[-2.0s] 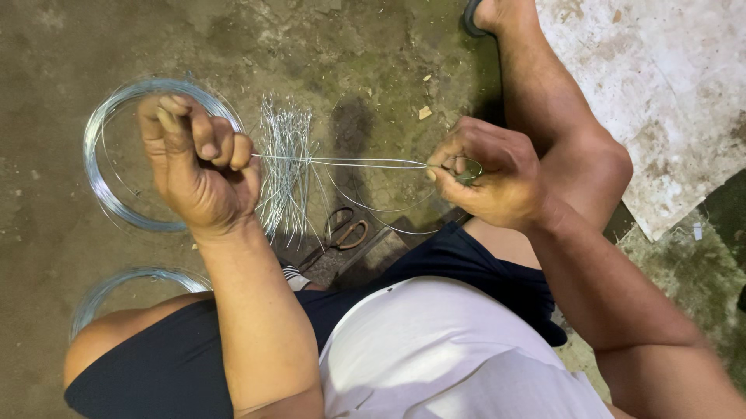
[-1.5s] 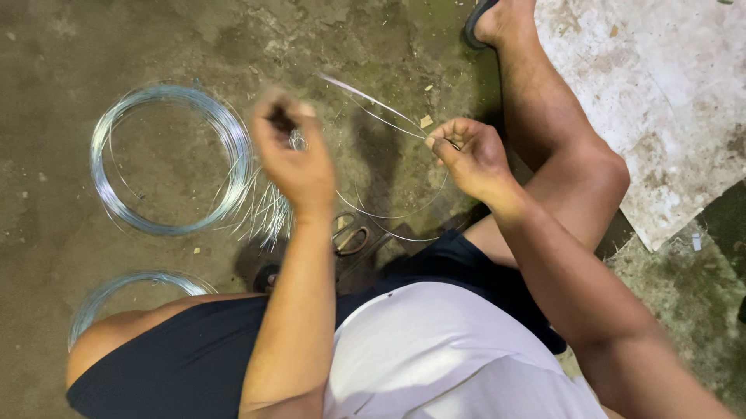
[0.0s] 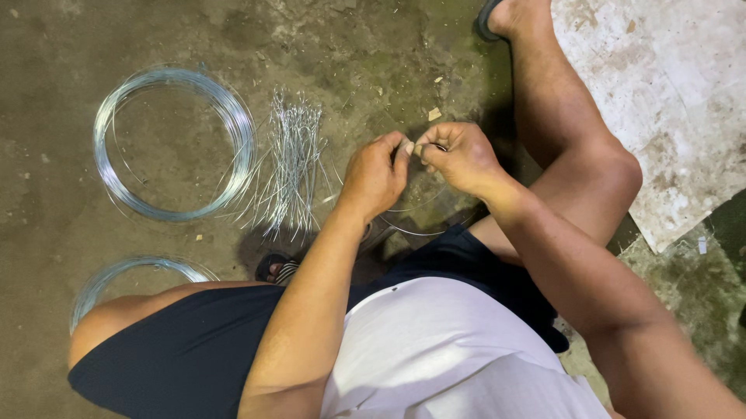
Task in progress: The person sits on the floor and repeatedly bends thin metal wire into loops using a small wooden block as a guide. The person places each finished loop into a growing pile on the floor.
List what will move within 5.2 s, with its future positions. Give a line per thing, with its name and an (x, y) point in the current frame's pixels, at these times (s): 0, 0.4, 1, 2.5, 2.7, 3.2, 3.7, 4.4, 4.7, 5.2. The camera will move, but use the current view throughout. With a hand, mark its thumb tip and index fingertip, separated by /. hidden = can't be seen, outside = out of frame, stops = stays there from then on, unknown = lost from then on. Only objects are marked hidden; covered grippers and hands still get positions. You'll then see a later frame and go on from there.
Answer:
thin metal wire piece: (413, 147) (412, 153) (417, 132) (425, 138) (427, 134) (434, 148) (442, 152) (280, 169) hidden hidden
left hand: (407, 145)/(405, 141) (411, 148)/(407, 164) (419, 151)/(417, 146) (429, 160)/(429, 172) (423, 158)/(423, 140) (423, 154)/(424, 147) (421, 173)/(428, 163) (279, 194)/(272, 187) (290, 195)/(273, 183) (332, 198)/(325, 186)
right hand: (420, 151)/(418, 154) (428, 172)/(430, 164) (434, 149)/(430, 155) (441, 179)/(452, 177) (440, 159)/(457, 157) (445, 132)/(460, 148) (608, 6)/(610, 16) (393, 208)/(384, 205) (391, 211)/(388, 204) (384, 210)/(390, 201)

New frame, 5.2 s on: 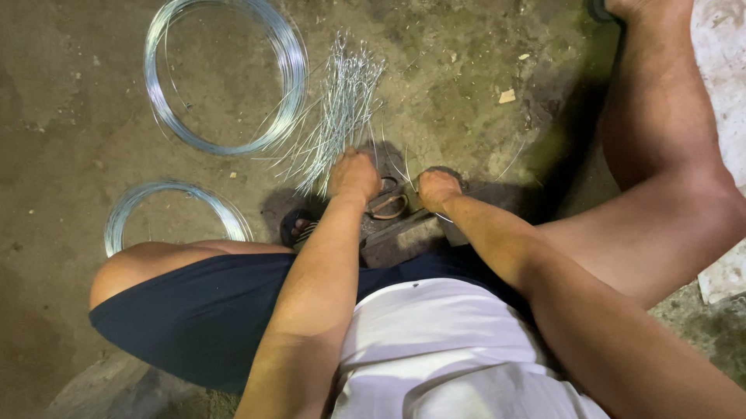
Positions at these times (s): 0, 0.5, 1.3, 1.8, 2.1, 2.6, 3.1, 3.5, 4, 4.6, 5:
thin metal wire piece: (444, 219) (408, 118) (486, 183) (461, 146) (465, 171) (419, 272) (477, 105) (468, 108) (411, 160) (416, 170) (484, 180)
small metal hook tool with ring handle: hidden (407, 177) hidden hidden hidden hidden hidden hidden hidden hidden (530, 173)
left hand: (370, 174)/(365, 159) (407, 132)/(400, 121) (362, 96)/(371, 86) (380, 89)/(389, 83) (374, 89)/(382, 77) (429, 95)/(437, 84) (460, 111)/(465, 101) (461, 108)/(464, 98) (426, 81)/(438, 71) (413, 78)/(427, 68) (304, 43)/(322, 38)
right hand: (419, 197)/(427, 189) (409, 186)/(413, 175) (556, 135)/(561, 123) (482, 161)/(477, 140) (483, 167)/(478, 150) (440, 208)/(426, 198) (488, 102)/(497, 77) (476, 110)/(487, 80) (430, 155)/(432, 134) (430, 161)/(428, 160) (513, 172)/(531, 171)

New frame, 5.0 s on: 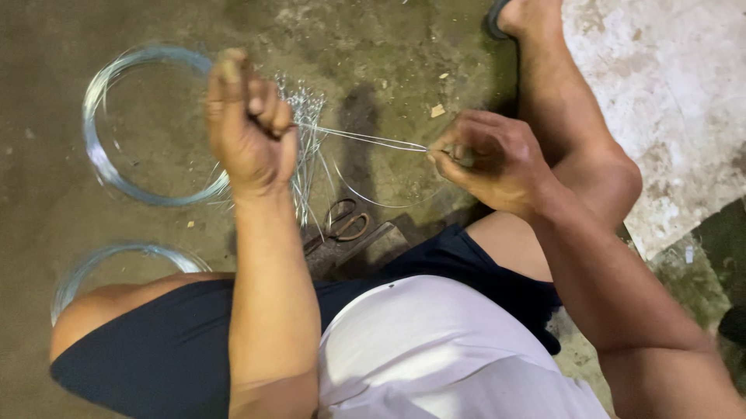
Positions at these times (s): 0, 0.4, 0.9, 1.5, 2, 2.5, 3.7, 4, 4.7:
thin metal wire piece: (361, 137) (375, 145) (379, 142) (392, 99) (415, 142) (411, 141) (425, 123) (422, 139) (420, 121)
small metal hook tool with ring handle: (455, 155) (486, 169) (493, 164) (454, 140) (433, 152) (428, 153) hidden hidden (455, 143)
left hand: (226, 72)/(243, 66) (198, 85)/(213, 81) (216, 84)/(229, 80) (414, 136)/(408, 117) (410, 139)/(413, 134) (409, 136)/(411, 134) (427, 146)/(420, 146) (424, 146)/(420, 166) (423, 150)/(417, 160)
right hand: (441, 158)/(454, 153) (463, 167)/(471, 163) (468, 167)/(473, 166) (434, 140)/(434, 141) (422, 147)/(416, 149) (421, 144)/(417, 147) (439, 146)/(436, 151) (438, 156)/(443, 147) (436, 150)/(435, 151)

